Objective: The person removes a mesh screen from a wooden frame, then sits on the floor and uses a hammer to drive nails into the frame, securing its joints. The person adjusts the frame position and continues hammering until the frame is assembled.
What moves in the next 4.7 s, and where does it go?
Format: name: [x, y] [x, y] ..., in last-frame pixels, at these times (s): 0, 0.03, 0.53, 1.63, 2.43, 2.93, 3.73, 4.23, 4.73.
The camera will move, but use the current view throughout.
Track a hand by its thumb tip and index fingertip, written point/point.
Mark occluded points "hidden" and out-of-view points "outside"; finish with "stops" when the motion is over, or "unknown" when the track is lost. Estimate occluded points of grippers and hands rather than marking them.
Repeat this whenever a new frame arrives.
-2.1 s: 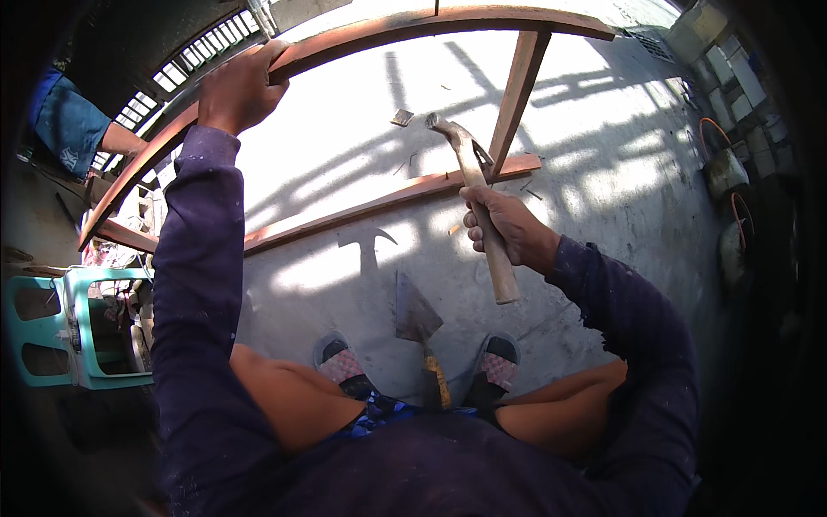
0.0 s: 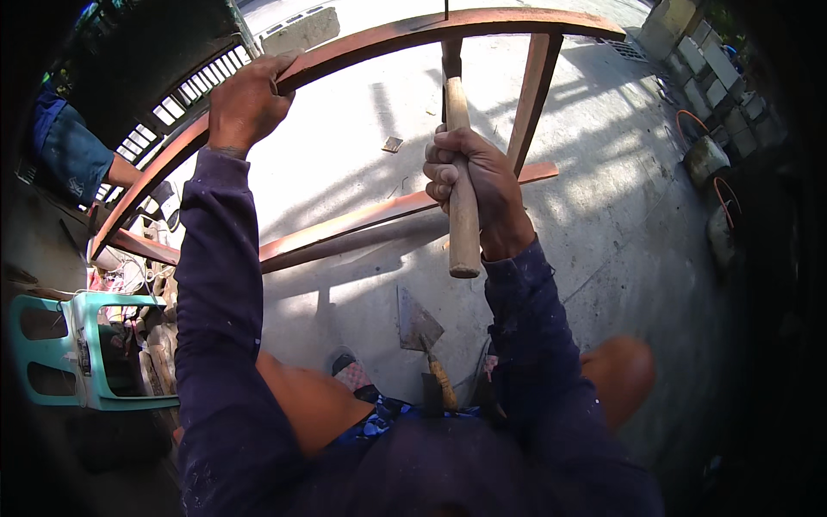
reddish wooden frame: [339, 53] [336, 49] [325, 57] [362, 209] [364, 231] [365, 235] [327, 115] [340, 127] [290, 64]
claw hammer with wooden handle: [459, 142] [456, 138] [528, 235] [518, 132] [519, 151] [511, 202] [495, 231] [487, 235] [517, 216]
left hand: [287, 84]/[294, 53] [287, 80]/[293, 49] [280, 91]/[289, 63] [275, 86]/[285, 55] [300, 100]/[322, 73] [303, 111]/[320, 84] [317, 144]/[292, 89] [238, 179]/[275, 125] [172, 113]/[190, 115]
right hand: [442, 155]/[442, 158] [442, 150]/[441, 153] [518, 222]/[517, 229] [500, 162]/[514, 154] [506, 184]/[520, 175] [507, 225]/[516, 214] [497, 252]/[506, 241] [491, 260]/[502, 249] [511, 238]/[518, 233]

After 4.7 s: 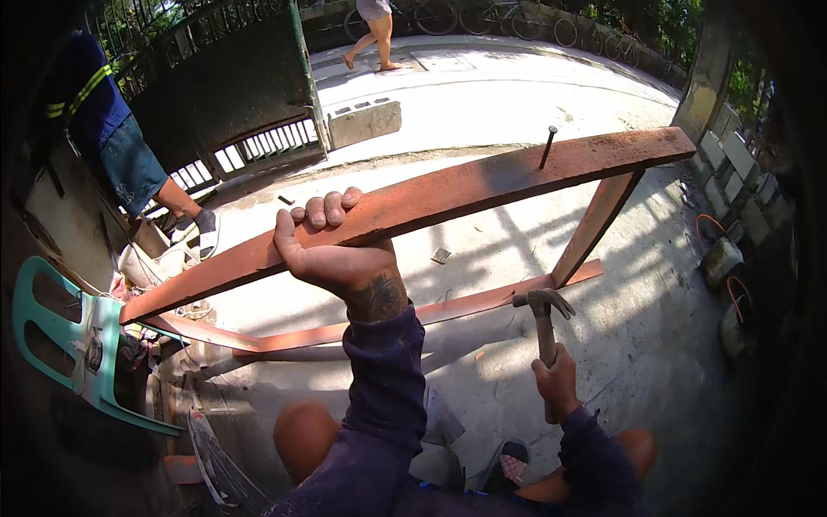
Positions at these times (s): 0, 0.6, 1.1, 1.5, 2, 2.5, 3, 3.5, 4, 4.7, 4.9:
reddish wooden frame: [401, 207] [363, 228] [360, 247] [366, 239] [361, 245] [348, 263] [343, 272] [342, 258] [351, 227] [351, 156] [365, 178]
claw hammer with wooden handle: [547, 343] [541, 345] [546, 351] [606, 355] [552, 345] [516, 370] [510, 371] [522, 362] [516, 392] [492, 417] [499, 412]
left hand: [284, 214]/[301, 223] [218, 266]/[242, 242] [238, 257]/[266, 251] [240, 245]/[257, 238] [238, 251]/[260, 249] [253, 261]/[270, 257] [251, 261]/[267, 258] [233, 266]/[245, 264] [230, 244]/[241, 246] [258, 182]/[262, 186] [278, 194]/[285, 196]
right hand: [538, 361]/[546, 356] [530, 360]/[540, 356] [533, 365]/[543, 367] [563, 348]/[564, 348] [527, 354]/[533, 354] [513, 384]/[524, 378] [508, 382]/[514, 384] [512, 372]/[518, 368] [513, 411]/[523, 410] [495, 437]/[508, 430] [499, 430]/[511, 425]

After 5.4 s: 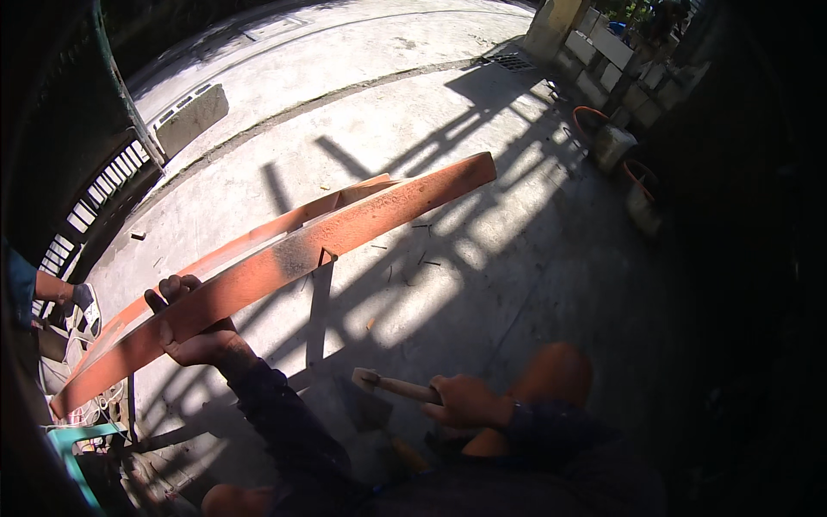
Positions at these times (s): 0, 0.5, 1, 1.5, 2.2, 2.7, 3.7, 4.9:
reddish wooden frame: [239, 284] [310, 392] [295, 383] [279, 367] [283, 362] [292, 360] [290, 365] [279, 370]
claw hammer with wooden handle: [413, 392] [427, 427] [417, 419] [407, 409] [433, 396] [442, 418] [422, 419] [450, 376]
left hand: [163, 320]/[156, 288] [255, 413]/[253, 394] [284, 388]/[270, 385] [263, 352]/[272, 357] [188, 362]/[178, 349] [255, 383]/[246, 375] stops
right hand: [425, 410]/[437, 397] [443, 442]/[452, 425] [433, 443]/[442, 427] [422, 434]/[431, 421] [440, 420]/[452, 408] [447, 437]/[459, 426] [434, 436]/[450, 419] [472, 393]/[473, 375]

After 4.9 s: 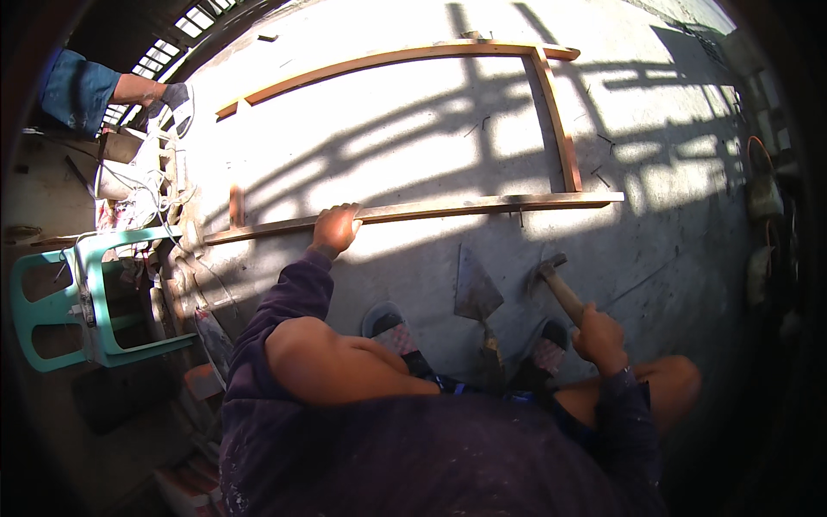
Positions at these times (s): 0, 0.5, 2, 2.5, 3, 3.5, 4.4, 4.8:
reddish wooden frame: [401, 211] [401, 211] outside [324, 39] outside outside outside outside
claw hammer with wooden handle: [570, 302] [568, 301] [563, 301] [561, 310] [569, 293] [641, 260] [662, 255] [601, 260]
left hand: [359, 222]/[357, 209] [359, 222]/[357, 209] [231, 22]/[213, 18] [272, 96]/[260, 107] [219, 52]/[212, 40] [122, 13]/outside [102, 44]/[120, 2] [127, 83]/[104, 81]
right hand: [580, 331]/[589, 314] [576, 329]/[587, 314] [565, 322]/[568, 313] [561, 338]/[574, 317] [570, 331]/[586, 309] [626, 328]/[630, 298] [644, 294]/[642, 289] [587, 293]/[585, 295]

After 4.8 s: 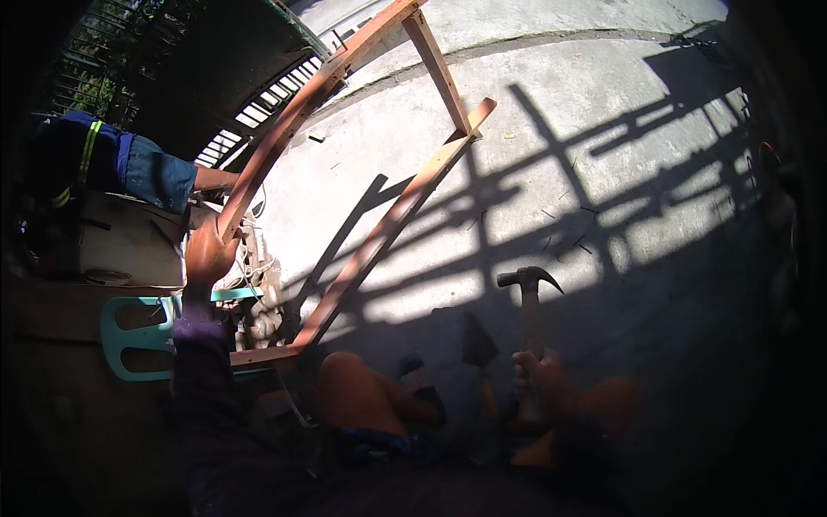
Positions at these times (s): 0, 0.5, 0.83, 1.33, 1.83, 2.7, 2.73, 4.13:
reddish wooden frame: [258, 165] [216, 152] [230, 114] [272, 35] [308, 32] [348, 24] [348, 24] [254, 78]
claw hammer with wooden handle: [532, 330] [708, 411] [792, 296] outside outside outside outside outside
left hand: [235, 233]/[217, 227] [196, 258]/[175, 255] [222, 180]/[208, 197] [258, 45]/[251, 87] [303, 33]/[298, 68] [356, 22]/[352, 38] [356, 23]/[352, 39] [227, 106]/[233, 126]
right hand: [515, 352]/[520, 353] [678, 462]/[685, 454] [777, 325]/[775, 333] outside outside outside outside outside

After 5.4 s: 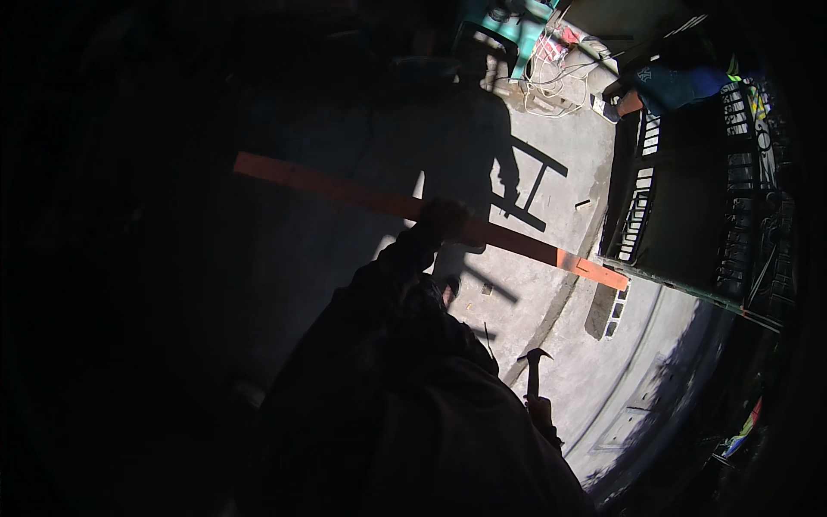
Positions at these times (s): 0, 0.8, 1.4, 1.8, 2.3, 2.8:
reddish wooden frame: [459, 226] [470, 244] [465, 291] [461, 283] [463, 283] [453, 282]
claw hammer with wooden handle: [534, 385] [479, 395] [489, 430] [485, 444] [484, 410] [462, 422]
left hand: [475, 246]/[461, 220] [475, 256]/[463, 229] [483, 311]/[469, 286] [475, 296]/[464, 275] [456, 287]/[451, 274] [298, 303]/[293, 303]
right hand: [525, 395]/[523, 401] [468, 405]/[468, 414] [482, 439]/[480, 447] [478, 450]/[476, 457] [478, 420]/[479, 428] [455, 423]/[451, 429]

